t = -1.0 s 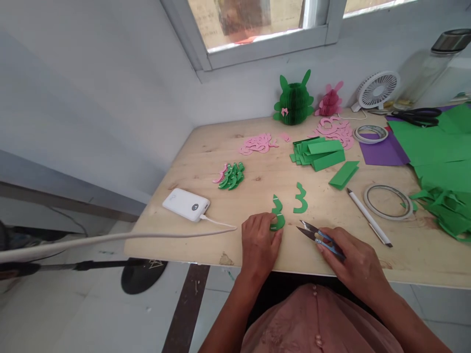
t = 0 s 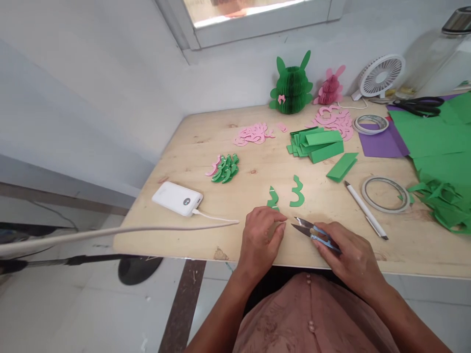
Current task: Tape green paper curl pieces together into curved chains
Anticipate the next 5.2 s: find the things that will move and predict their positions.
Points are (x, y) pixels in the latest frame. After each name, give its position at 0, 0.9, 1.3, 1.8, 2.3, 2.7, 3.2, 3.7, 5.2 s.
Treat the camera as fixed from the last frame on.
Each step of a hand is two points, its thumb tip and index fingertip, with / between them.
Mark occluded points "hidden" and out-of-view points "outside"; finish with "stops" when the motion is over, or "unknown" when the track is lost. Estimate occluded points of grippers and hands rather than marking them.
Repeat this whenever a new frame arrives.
blue-handled thread snips: (316, 235) (314, 236) (314, 237) (314, 236) (314, 236) (314, 237) (313, 237) (314, 237) (374, 220)
left hand: (282, 224)/(287, 223) (290, 227)/(297, 227) (291, 226)/(296, 228) (287, 224)/(294, 227) (287, 225)/(292, 226) (289, 224)/(293, 227) (291, 224)/(294, 228) (290, 225)/(293, 229) (290, 231)/(292, 232)
right hand: (318, 241)/(314, 229) (317, 244)/(312, 232) (317, 244)/(312, 232) (317, 243)/(312, 232) (317, 244)/(312, 232) (315, 244)/(312, 232) (315, 244)/(312, 232) (315, 244)/(312, 232) (370, 227)/(370, 211)

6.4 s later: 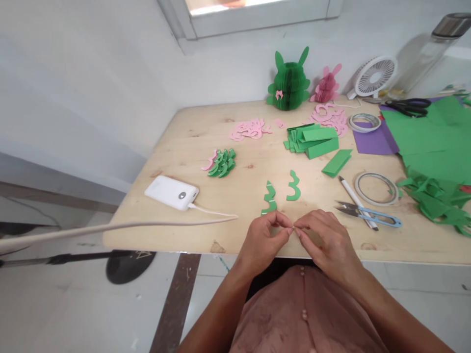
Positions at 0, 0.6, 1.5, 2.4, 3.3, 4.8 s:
wavy green paper curl piece: (270, 198) (270, 198) (269, 193) (275, 166) (276, 162) (276, 161)
tiny white tape strip: (293, 227) (297, 223) (294, 223) (281, 186) (282, 177) (280, 179)
left hand: (290, 229)/(291, 231) (277, 222)/(280, 213) (264, 208)/(268, 198) (268, 178)/(270, 169) (270, 175)/(271, 163) (275, 175)/(275, 165)
right hand: (300, 230)/(296, 232) (302, 226)/(300, 231) (298, 225)/(296, 230) (284, 187)/(283, 190) (284, 178)/(283, 181) (281, 180)/(281, 182)

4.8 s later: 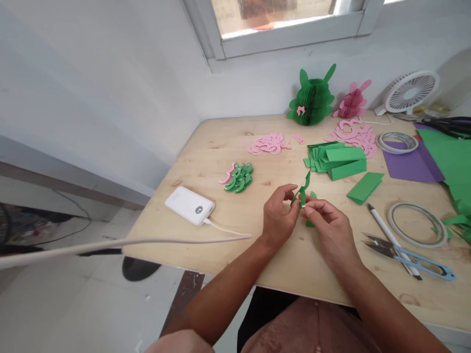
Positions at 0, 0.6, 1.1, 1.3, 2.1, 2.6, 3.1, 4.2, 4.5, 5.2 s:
wavy green paper curl piece: (303, 191) (303, 191) (306, 192) (307, 192) (310, 194) (308, 195) (307, 196) (312, 193) (314, 193) (313, 189)
tiny white tape strip: (303, 206) (304, 205) (307, 203) (308, 203) (312, 198) (309, 199) (309, 201) (313, 197) (315, 196) (314, 200)
left hand: (298, 199)/(298, 189) (300, 201)/(301, 190) (301, 201)/(299, 189) (303, 201)/(299, 190) (306, 200)/(302, 191) (307, 198)/(305, 193) (303, 198)/(303, 200) (304, 208)/(304, 192) (310, 215)/(308, 202) (313, 208)/(305, 201)
right hand: (304, 208)/(304, 209) (306, 206)/(306, 207) (310, 204)/(310, 205) (310, 203)/(310, 205) (312, 203)/(312, 207) (310, 205)/(310, 207) (309, 207)/(310, 206) (314, 205)/(314, 205) stops

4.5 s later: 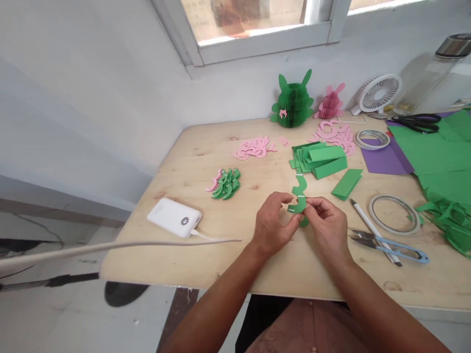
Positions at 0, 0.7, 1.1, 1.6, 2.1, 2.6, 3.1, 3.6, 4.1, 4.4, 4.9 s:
tiny white tape strip: (300, 196) (299, 201) (299, 202) (298, 203) (296, 204) (295, 205) (296, 205) (296, 205) (296, 205) hidden hidden
left hand: (297, 215)/(294, 203) (299, 208)/(290, 202) (299, 208)/(291, 201) (298, 207)/(295, 206) (296, 205)/(292, 210) stops

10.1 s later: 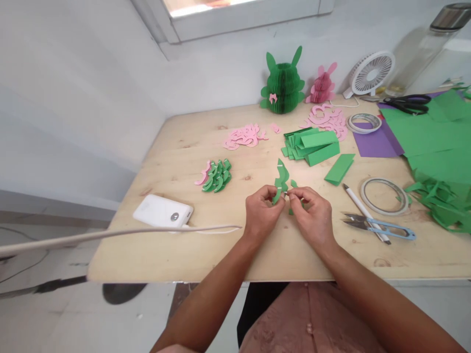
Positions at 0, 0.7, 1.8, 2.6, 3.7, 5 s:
wavy green paper curl piece: (281, 179) (281, 181) (286, 184) (288, 182) (281, 191) (285, 197)
left hand: (284, 197)/(282, 199) (284, 198)/(282, 201) (287, 189)/(286, 200) (289, 191)/(286, 193) (282, 191)/(276, 178) (286, 195)/(284, 185)

